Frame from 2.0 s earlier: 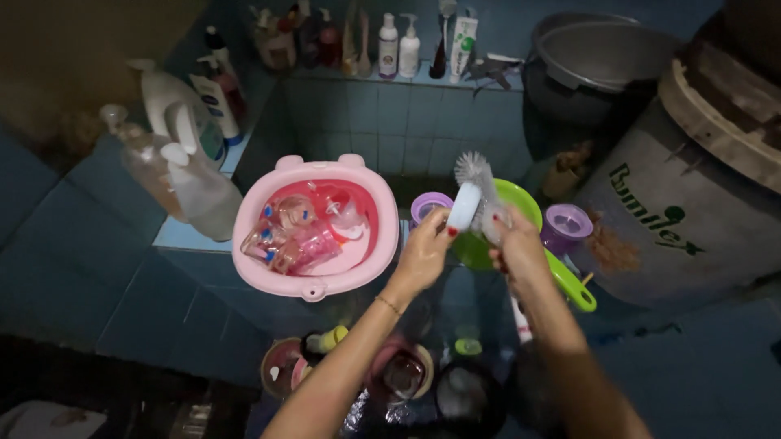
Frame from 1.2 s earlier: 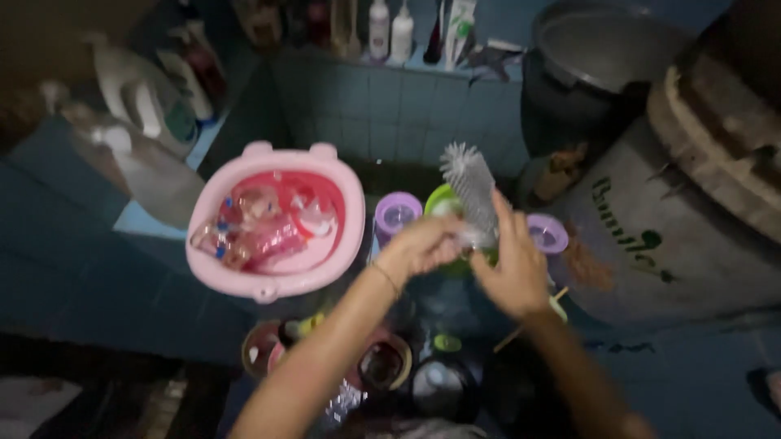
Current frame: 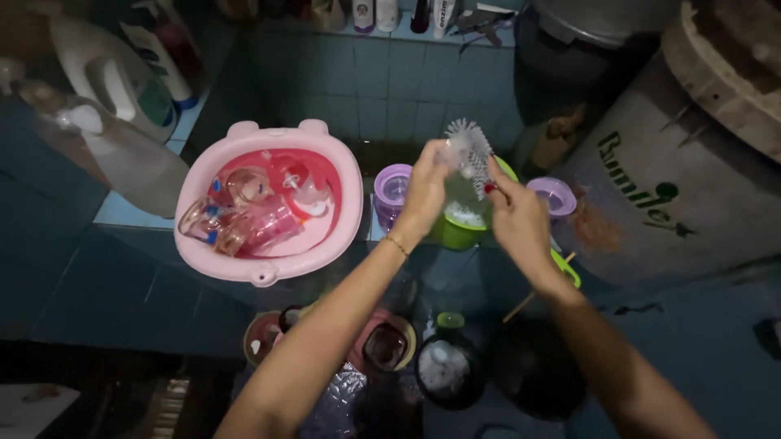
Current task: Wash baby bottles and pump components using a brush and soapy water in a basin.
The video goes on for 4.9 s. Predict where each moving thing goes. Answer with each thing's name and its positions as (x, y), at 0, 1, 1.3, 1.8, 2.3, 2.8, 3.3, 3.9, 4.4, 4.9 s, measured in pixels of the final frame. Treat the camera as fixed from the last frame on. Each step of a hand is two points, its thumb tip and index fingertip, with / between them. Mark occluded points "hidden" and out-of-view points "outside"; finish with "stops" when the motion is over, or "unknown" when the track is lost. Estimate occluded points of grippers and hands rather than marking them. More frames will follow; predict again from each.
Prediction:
grey bottle brush with white handle: (494, 195) (565, 214) (594, 202) (588, 209) (585, 210) (586, 210) (581, 209) (567, 194) (563, 194) (550, 192)
pale blue bottle collar ring: hidden hidden hidden hidden hidden (470, 205) (477, 207) (485, 210) (488, 203) hidden
left hand: (449, 164)/(454, 152) (481, 167)/(471, 154) (477, 197)/(472, 199) (469, 206)/(468, 196) (465, 206)/(467, 199) (476, 208)/(464, 204) (466, 207)/(462, 197) (482, 211)/(469, 207) (491, 195)/(482, 181) (474, 204)/(468, 175)
right hand: (495, 192)/(490, 156) (544, 207)/(525, 186) (576, 191)/(566, 163) (572, 199)/(564, 167) (571, 194)/(566, 161) (572, 197)/(570, 164) (569, 194)/(568, 159) (558, 194)/(558, 162) (554, 197)/(558, 168) (547, 200)/(551, 171)

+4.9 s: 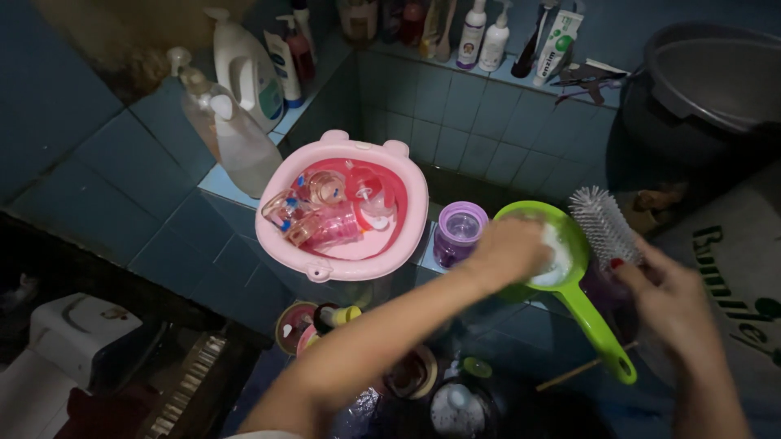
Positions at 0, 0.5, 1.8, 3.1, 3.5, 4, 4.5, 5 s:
grey bottle brush with white handle: (626, 262) (549, 248) (249, 82) (413, 191) (377, 230) (370, 242) (399, 233) (387, 222)
pink baby bottle: (327, 226) (322, 225) (248, 134) (337, 168) (346, 200) (347, 208) (350, 205) (351, 195)
left hand: (538, 253)/(538, 223) (364, 224)/(352, 212) (268, 133)/(222, 126) (297, 161)/(325, 151) (307, 170)/(326, 170) (332, 187)/(340, 183) (341, 188)/(329, 179) (344, 188)/(331, 174)
right hand: (620, 269)/(632, 241) (538, 244)/(539, 209) (238, 101)/(236, 88) (378, 195)/(380, 182) (366, 230)/(367, 202) (385, 256)/(372, 219) (377, 234)/(384, 236) (379, 221)/(384, 227)

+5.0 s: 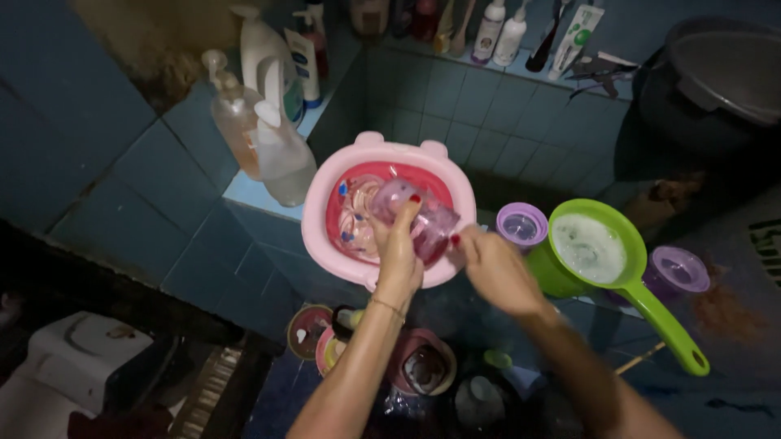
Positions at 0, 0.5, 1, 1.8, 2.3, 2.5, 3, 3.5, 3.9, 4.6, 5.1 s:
grey bottle brush with white handle: (461, 246) (475, 269) (453, 239) (446, 243) (461, 220) (474, 248) (432, 232) (475, 315) (551, 379) (559, 374) (560, 380)
green water scoop: (594, 256) (594, 256) (594, 256) (594, 256) (594, 256) (594, 256) (594, 256) (594, 256) (596, 267) (579, 279) (587, 270)
pink baby bottle: (416, 217) (397, 225) (397, 228) (387, 226) (412, 223) (383, 213) (376, 196) (458, 259) (533, 329) (526, 325) (530, 323)
left hand: (413, 210)/(393, 194) (373, 204)/(366, 197) (372, 213)/(393, 204) (363, 208)/(388, 199) (399, 213)/(422, 209) (373, 200)/(385, 190) (366, 181)/(374, 177) (439, 233)/(455, 236) (513, 295)/(544, 304) (512, 298)/(539, 304) (516, 298)/(538, 305)
right hand: (455, 246)/(455, 251) (479, 289)/(478, 285) (445, 256)/(454, 252) (443, 260)/(449, 260) (461, 224)/(459, 223) (476, 249)/(474, 248) (419, 224)/(418, 227) (479, 329)/(463, 323) (615, 309)/(632, 321) (563, 329)/(574, 331) (593, 318)/(594, 328)

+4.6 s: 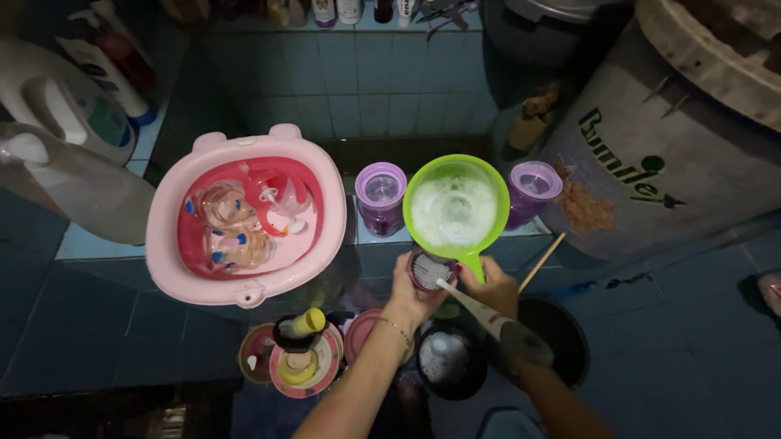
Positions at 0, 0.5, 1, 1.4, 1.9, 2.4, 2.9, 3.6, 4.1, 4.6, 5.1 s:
grey bottle brush with white handle: (470, 305) (472, 310) (442, 298) (440, 307) (478, 339) (487, 326) (442, 288) (384, 244) (396, 221) (351, 212) (169, 105)
green water scoop: (458, 213) (462, 203) stops
pink baby bottle: (431, 271) (434, 268) (399, 292) (406, 281) (453, 303) (434, 300) (360, 279) (246, 231) (241, 224) stops
left hand: (412, 250)/(438, 247) (415, 249)/(437, 249) (386, 267)/(400, 267) (408, 259)/(409, 265) (460, 285)/(435, 266) (442, 291)/(415, 259) (394, 291)/(376, 238) (281, 241)/(256, 215) (278, 179)/(276, 179) (232, 179)/(243, 179) (180, 174)/(176, 185)
right hand: (459, 264)/(470, 262) (478, 246)/(485, 253) (451, 327)/(437, 294) (452, 325)/(453, 315) (493, 360)/(485, 351) (489, 365)/(488, 347) (447, 314)/(448, 314) (399, 260)/(403, 261) (408, 238)/(409, 241) (370, 228)/(374, 230) (181, 137)/(190, 131)

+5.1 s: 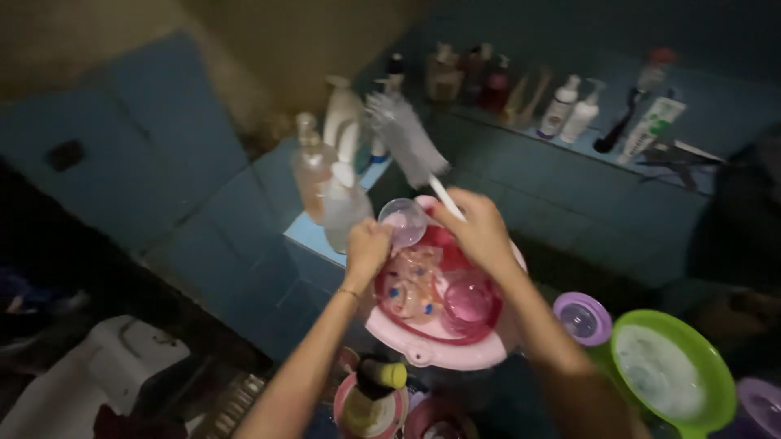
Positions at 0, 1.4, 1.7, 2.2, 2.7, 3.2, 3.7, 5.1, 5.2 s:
grey bottle brush with white handle: (437, 187) (403, 285) (427, 300) (434, 323) (462, 296) (462, 303) (432, 316) (589, 365) (571, 355)
clear bottle cap: (402, 222) (365, 251) (393, 258) (393, 261) (410, 275) (412, 270) (412, 265) hidden hidden
left hand: (392, 227)/(384, 233) (352, 235)/(354, 230) (379, 241)/(388, 237) (377, 247)/(391, 237) (411, 294)/(413, 264) (407, 295)/(408, 282) (400, 251)/(405, 247) (474, 276)/(460, 253) (480, 278)/(461, 248)
right hand: (435, 213)/(437, 209) (429, 294)/(405, 268) (451, 314)/(430, 289) (450, 342)/(432, 321) (467, 337)/(463, 299) (465, 339)/(463, 301) (440, 344)/(435, 313) (603, 396)/(592, 358) (582, 380)/(575, 348)

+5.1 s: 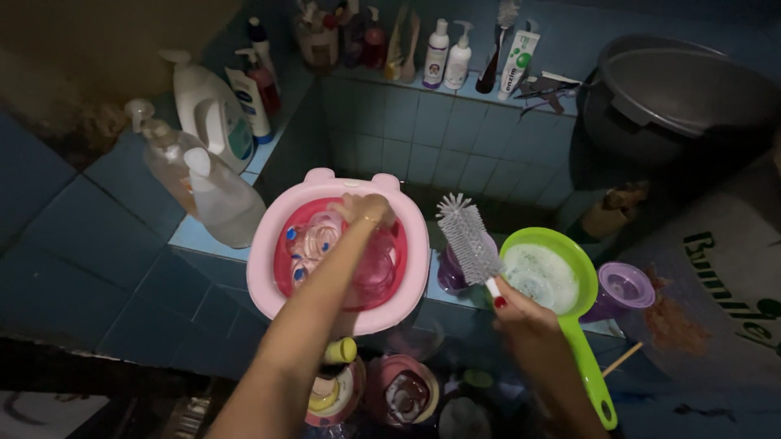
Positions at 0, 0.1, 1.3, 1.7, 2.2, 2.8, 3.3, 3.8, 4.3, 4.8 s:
grey bottle brush with white handle: (491, 284) (477, 280) (446, 286) (409, 235) (199, 136) (202, 144) (316, 280) (370, 286) (522, 332) (541, 313)
clear bottle cap: hidden hidden (371, 221) (340, 195) (229, 219) (230, 201) (269, 245) (318, 257) (428, 253) (540, 257)
left hand: (391, 230)/(376, 212) (399, 230)/(377, 206) (390, 223)/(383, 212) (318, 192)/(331, 187) (195, 211)/(201, 211) (188, 198)/(217, 185) (251, 233)/(255, 223) (299, 238)/(311, 233) (413, 250)/(414, 219) (512, 281)/(525, 257)
right hand: (503, 308)/(494, 278) (488, 299)/(481, 272) (452, 313)/(450, 282) (406, 254)/(396, 241) (199, 152)/(204, 150) (203, 160)/(206, 156) (346, 281)/(318, 255) (374, 309)/(367, 273) (513, 347)/(506, 324) (548, 334)/(548, 314)

